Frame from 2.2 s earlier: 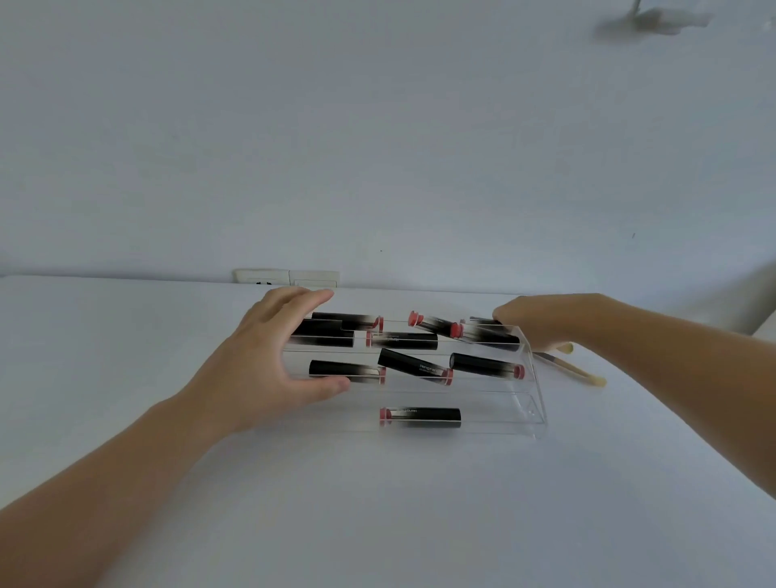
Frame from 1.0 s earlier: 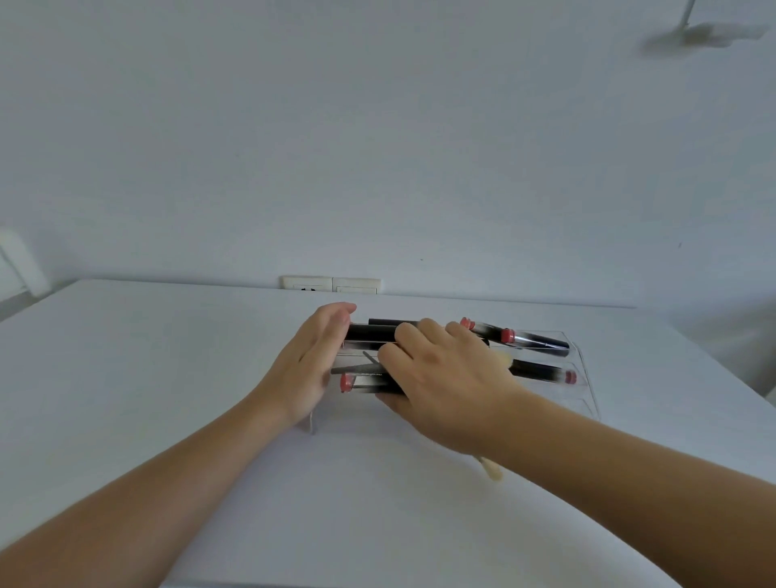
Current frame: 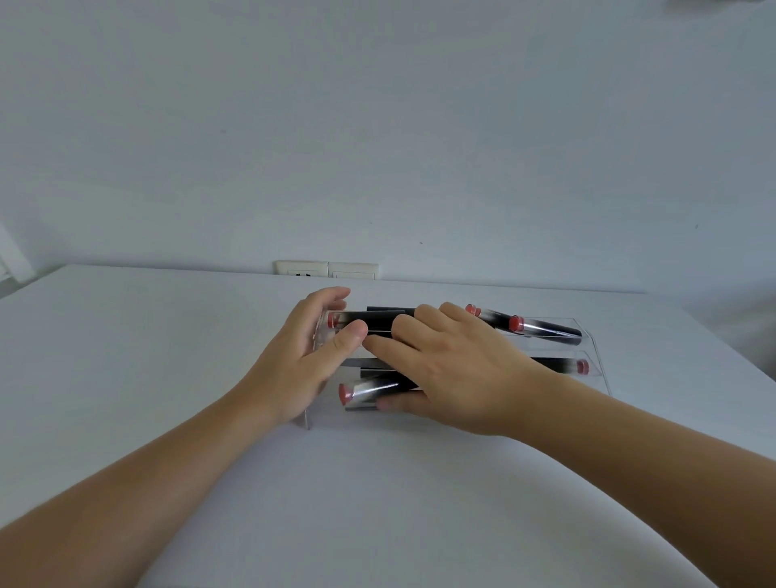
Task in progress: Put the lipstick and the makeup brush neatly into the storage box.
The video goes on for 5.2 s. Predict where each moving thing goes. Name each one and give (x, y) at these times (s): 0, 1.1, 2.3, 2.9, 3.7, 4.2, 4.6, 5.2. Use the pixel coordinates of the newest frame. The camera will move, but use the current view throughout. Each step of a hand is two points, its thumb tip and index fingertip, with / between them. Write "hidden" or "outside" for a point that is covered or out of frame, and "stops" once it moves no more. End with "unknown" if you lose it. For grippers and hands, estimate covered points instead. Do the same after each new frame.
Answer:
black lipstick with red end: (361, 320) (357, 293) (332, 285) (345, 301) stops
black lipstick with red end: (395, 310) (395, 310) (410, 301) (410, 294) (370, 292) (362, 301) stops
black lipstick with red end: (377, 388) (382, 403) stops
slim makeup brush with gray handle: (369, 363) (401, 359) stops
large makeup brush with gray handle: (369, 409) (436, 394) stops
left hand: (355, 322)/(352, 287) (354, 308)/(360, 296) (339, 267)/(346, 262) (363, 292)/(358, 286) (361, 292)/(352, 273) (352, 313)/(352, 282) (343, 313)/(353, 273) (346, 313)/(345, 274)
right hand: (377, 390)/(382, 340) (498, 327)/(483, 302) (426, 303)/(430, 283) (424, 285)/(410, 260) (372, 274)/(364, 249) (365, 290)/(351, 266) (371, 286)/(354, 241) (372, 289)/(352, 253)

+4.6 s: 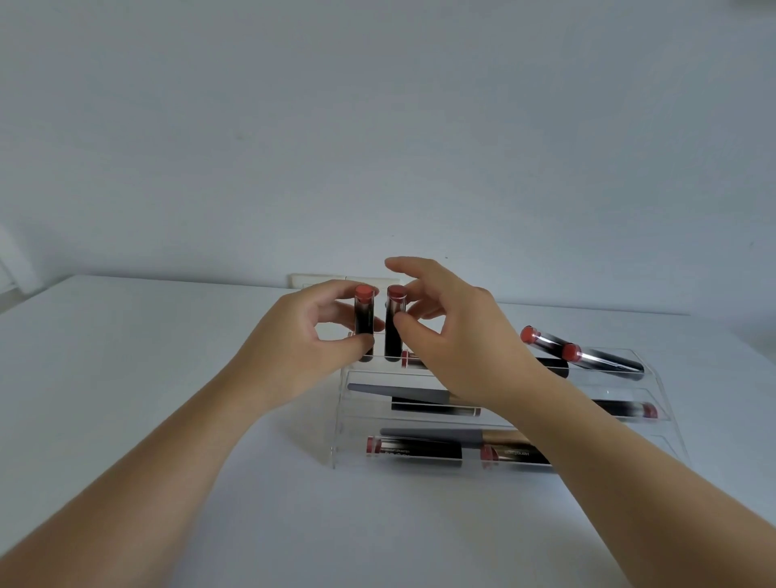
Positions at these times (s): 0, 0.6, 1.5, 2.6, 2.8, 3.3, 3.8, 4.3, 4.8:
black lipstick with red end: (416, 360) (416, 360) (416, 360) (460, 354) (477, 351) (428, 330) (422, 328) (415, 327) (412, 326)
left hand: (367, 338)/(379, 294) (370, 338)/(370, 296) (399, 333)/(399, 288) (401, 327)/(396, 298) (402, 329)/(397, 295) (405, 329)/(395, 299) (396, 340)/(392, 309) (401, 339)/(399, 307) (377, 328)/(382, 302)
right hand: (400, 310)/(382, 260) (401, 313)/(379, 273) (435, 337)/(431, 328) (427, 350)/(411, 352) (438, 342)/(434, 340) (431, 308)/(426, 296) (423, 304)/(422, 290) (421, 325)/(412, 276) (416, 330)/(413, 268)

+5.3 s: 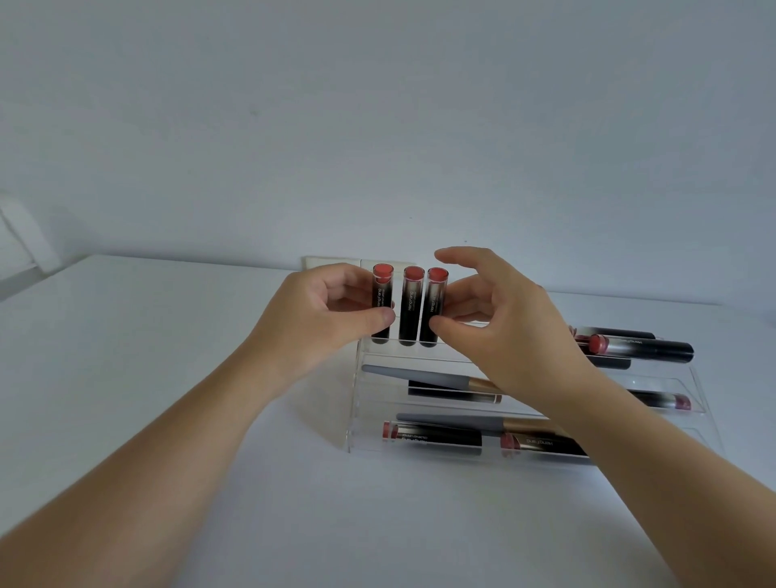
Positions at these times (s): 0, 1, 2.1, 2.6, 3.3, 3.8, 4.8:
black lipstick with red end: (641, 348) (641, 348) (641, 348) (641, 348) (536, 285) (458, 313) (459, 309)
left hand: (389, 317)/(392, 296) (416, 325)/(412, 290) (426, 333)/(418, 299) (420, 337)/(419, 305) stops
right hand: (433, 319)/(431, 256) (436, 319)/(431, 259) (432, 298)/(439, 250) (630, 356)/(605, 323) (521, 271)/(515, 233) (443, 309)/(457, 275) (443, 323)/(444, 255)

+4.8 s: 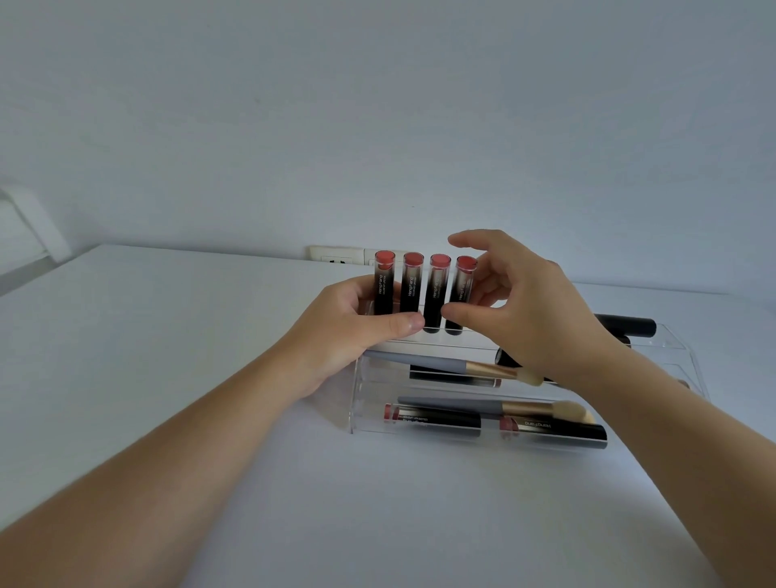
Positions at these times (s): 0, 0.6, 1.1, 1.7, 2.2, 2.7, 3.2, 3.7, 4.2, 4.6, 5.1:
black lipstick with red end: (383, 290) (383, 290) (382, 288) (400, 289) stops
black lipstick with red end: (623, 325) (623, 325) (623, 325) (623, 325) (651, 303) (660, 314) (640, 322) (664, 324) (745, 273) outside outside
black lipstick with red end: (607, 347) (607, 347) (607, 347) (607, 347) (607, 347) (607, 347) (658, 345) (693, 348) outside outside outside
slim makeup brush with gray handle: (453, 365) (453, 365) (453, 365) (453, 365) (483, 369) (524, 304) (511, 286) (538, 288) (549, 306) (574, 363) (541, 362)
left hand: (424, 321)/(424, 291) (425, 318)/(425, 291) (419, 301)/(409, 273) (436, 297)/(413, 303) (512, 370)/(516, 351) (549, 313)/(577, 311) (561, 261)/(585, 245) (590, 291)/(623, 282) (607, 316)/(628, 308) (638, 355)/(631, 363) (516, 338)/(510, 350)
right hand: (444, 309)/(446, 241) (444, 310)/(447, 245) (523, 318)/(528, 294) (578, 321)/(547, 316) (584, 306)/(566, 308) (573, 320)/(545, 323) (576, 326)/(532, 332) (595, 331)/(576, 348) (611, 301)/(612, 298) (677, 260)/(684, 255) (643, 270)/(654, 265)

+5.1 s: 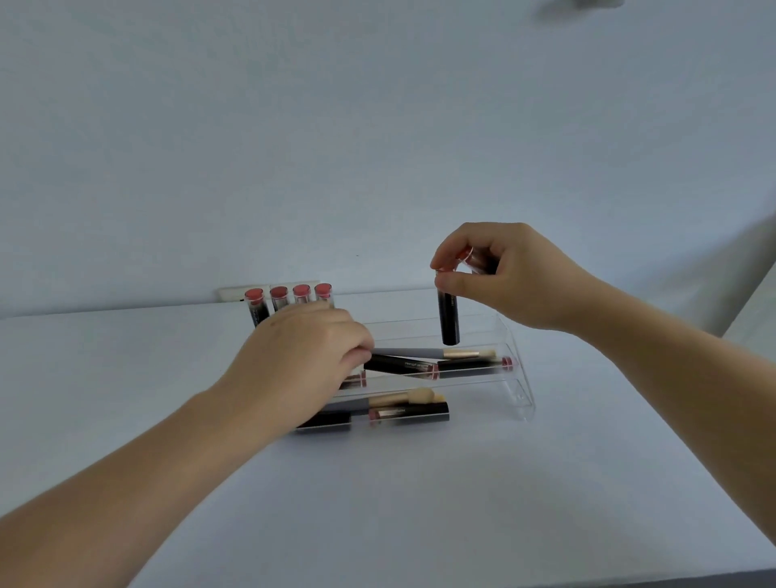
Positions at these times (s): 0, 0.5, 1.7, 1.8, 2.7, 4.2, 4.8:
black lipstick with red end: (483, 262) (451, 294) (443, 292) (424, 291) (366, 319) (322, 310) (320, 320)
black lipstick with red end: (447, 307) (421, 330) (412, 324) (396, 327) (346, 350) (295, 338) (288, 341)
black lipstick with red end: (400, 365) (399, 364) (301, 337) (277, 338) (245, 315) (273, 349) (271, 353)
left hand: (367, 345)/(365, 354) (383, 356)/(352, 359) (300, 312)/(299, 297) (269, 310)/(282, 294) (241, 333)/(246, 306) (276, 365)/(260, 352) (275, 367)/(255, 352)
right hand: (440, 277)/(441, 273) (410, 305)/(405, 297) (400, 294)/(402, 289) (382, 295)/(384, 292) (329, 325)/(328, 319) (279, 312)/(279, 311) (277, 315)/(283, 316)

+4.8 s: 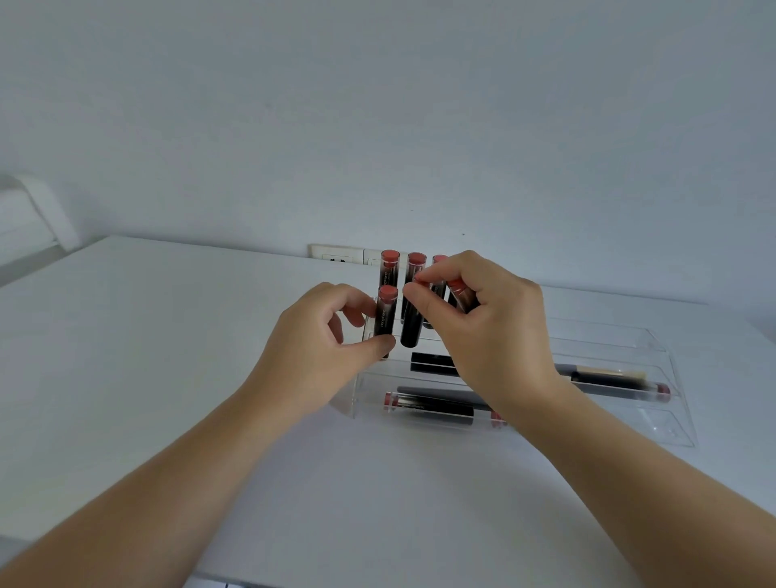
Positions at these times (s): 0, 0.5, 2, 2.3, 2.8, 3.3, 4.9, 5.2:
black lipstick with red end: (466, 297) (456, 308) (458, 318) (470, 299) (488, 316) (518, 306) (559, 325) (563, 315)
black lipstick with red end: (413, 313) (408, 325) (406, 327) (409, 339) stops
black lipstick with red end: (384, 321) (382, 322) (382, 323) (382, 323) (381, 324) hidden (411, 353) (411, 353)
black lipstick with pink end: (438, 364) (438, 364) (438, 364) (438, 364) (438, 364) (438, 364) (442, 359) (494, 329)
left hand: (392, 338)/(378, 317) (393, 340)/(379, 316) (391, 339)/(382, 318) (390, 339)/(386, 313) (390, 340)/(389, 316) (456, 340)/(457, 333) (495, 353)/(494, 353) (524, 306)/(540, 305)
right hand: (414, 283)/(421, 285) (406, 296)/(414, 299) (412, 306)/(408, 294) (468, 300)/(455, 279) (492, 288)/(475, 268) (507, 289)/(518, 259) (548, 303)/(562, 278) (559, 292)/(577, 268)

